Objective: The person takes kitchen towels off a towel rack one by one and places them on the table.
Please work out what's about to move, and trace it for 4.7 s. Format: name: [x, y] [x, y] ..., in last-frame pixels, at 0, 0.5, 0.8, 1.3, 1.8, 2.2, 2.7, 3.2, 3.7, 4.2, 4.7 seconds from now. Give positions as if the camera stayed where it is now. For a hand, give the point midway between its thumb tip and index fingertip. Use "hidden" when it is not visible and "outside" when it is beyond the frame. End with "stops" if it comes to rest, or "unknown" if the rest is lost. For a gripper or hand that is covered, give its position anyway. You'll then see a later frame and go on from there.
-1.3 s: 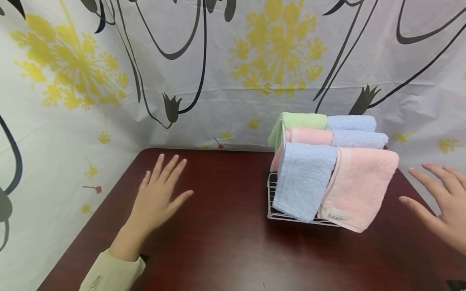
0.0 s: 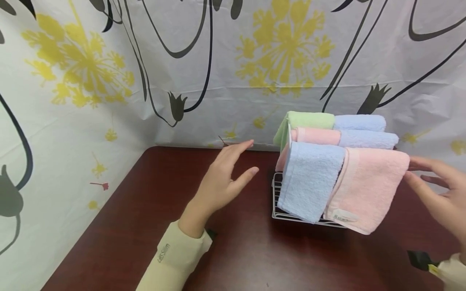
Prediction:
light blue towel: [311, 179] [311, 179] [311, 179] [312, 181] [310, 181] [309, 174] [305, 156] [296, 141] [276, 126] [262, 119] [231, 136]
left hand: [260, 156] [289, 160] [299, 160] [310, 153] [310, 156] [308, 148] [295, 133] [274, 122] [246, 111] [230, 109] [214, 114]

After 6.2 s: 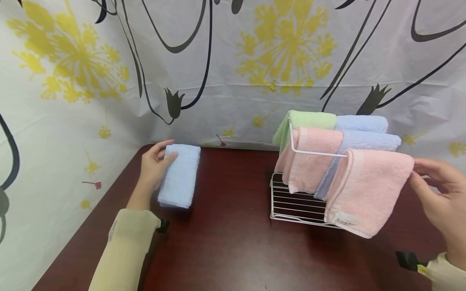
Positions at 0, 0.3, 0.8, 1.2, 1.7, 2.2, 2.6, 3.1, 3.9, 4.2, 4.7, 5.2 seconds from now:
light blue towel: hidden [183, 169] [190, 164] [190, 164] [192, 165] [188, 173] stops
left hand: [180, 147] [182, 146] [185, 145] [186, 146] [189, 149] [182, 152] [177, 152] [177, 147] [215, 144] [237, 147] [286, 161] [327, 171]

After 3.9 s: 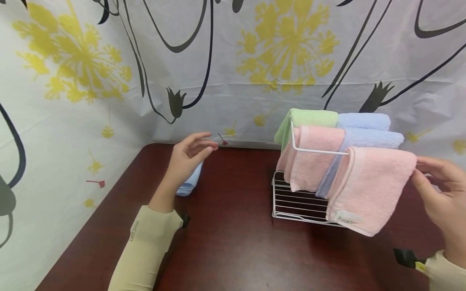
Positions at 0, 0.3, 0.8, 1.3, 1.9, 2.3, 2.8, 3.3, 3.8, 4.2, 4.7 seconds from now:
pink towel with white label: [372, 189] [372, 189] [372, 189] [372, 189] [372, 189] [372, 189] [375, 189] [374, 189] [371, 181] [361, 172] [352, 161]
left hand: [216, 142] [238, 146] [287, 160] [328, 169] [350, 167] [365, 165] [374, 162] [377, 161] [370, 156] [357, 148] [348, 140]

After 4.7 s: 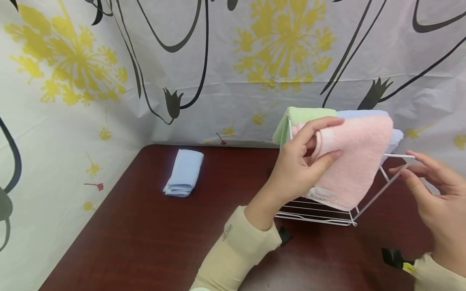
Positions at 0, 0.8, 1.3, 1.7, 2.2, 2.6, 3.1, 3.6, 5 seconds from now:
pink towel with white label: [350, 160] [329, 145] [312, 134] [297, 122] [269, 111] [245, 115] [229, 149] [217, 168] [213, 170]
left hand: [346, 139] [320, 118] [297, 113] [279, 106] [244, 99] [225, 101] [223, 124] [217, 142] [216, 149]

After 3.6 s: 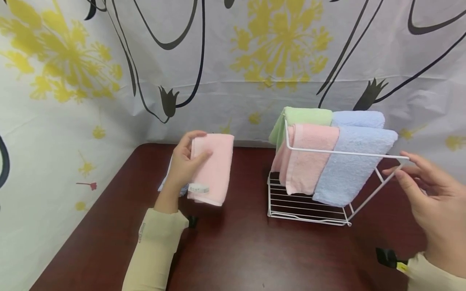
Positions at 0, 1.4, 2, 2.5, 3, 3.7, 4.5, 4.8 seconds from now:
left hand: [213, 141] [212, 149] [211, 150] [200, 152] [201, 147] [226, 133] [286, 119] [307, 123]
right hand: [406, 163] [405, 163] [406, 164] [405, 163] [406, 163] [403, 163] [390, 169] [390, 171]

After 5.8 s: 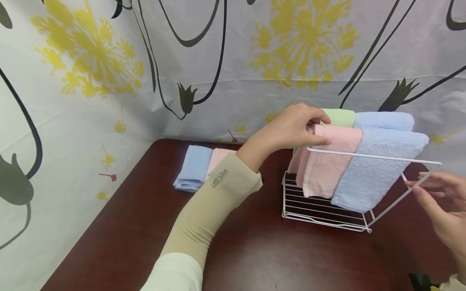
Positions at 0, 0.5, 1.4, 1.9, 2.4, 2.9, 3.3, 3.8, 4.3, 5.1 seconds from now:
plain pink towel: [327, 160] [326, 159] [333, 154] [336, 140] [335, 130] [331, 120] [316, 103] [299, 99] [273, 109] [255, 154]
left hand: [334, 133] [333, 134] [334, 125] [329, 111] [321, 100] [306, 93] [282, 84] [259, 86] [239, 91] [242, 128]

